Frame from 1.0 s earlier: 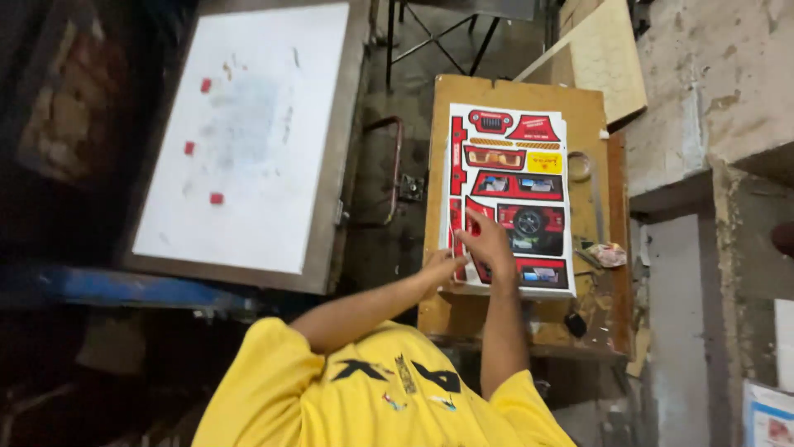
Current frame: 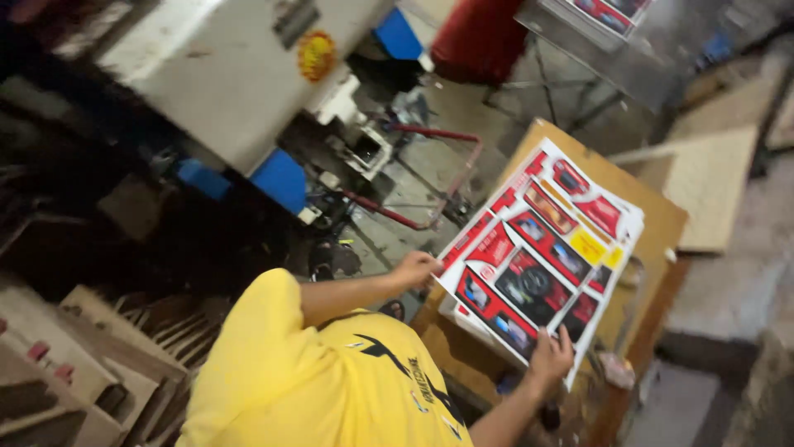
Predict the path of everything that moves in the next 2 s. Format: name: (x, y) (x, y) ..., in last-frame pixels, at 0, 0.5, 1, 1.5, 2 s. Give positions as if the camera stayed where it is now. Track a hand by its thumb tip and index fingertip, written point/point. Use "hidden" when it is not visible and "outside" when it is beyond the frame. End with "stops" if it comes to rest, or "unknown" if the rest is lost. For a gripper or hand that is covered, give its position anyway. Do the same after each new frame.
red printed car sticker sheet: (538, 258) (444, 220) (342, 61) (335, 61) hidden
left hand: (441, 265)/(439, 272) (423, 201)/(427, 209) (274, 111)/(278, 120) (264, 104)/(253, 104) (372, 213)/(376, 215)
right hand: (540, 329)/(560, 324) (470, 267)/(466, 263) (361, 139)/(370, 125) (360, 139)/(361, 123) (474, 294)/(506, 280)

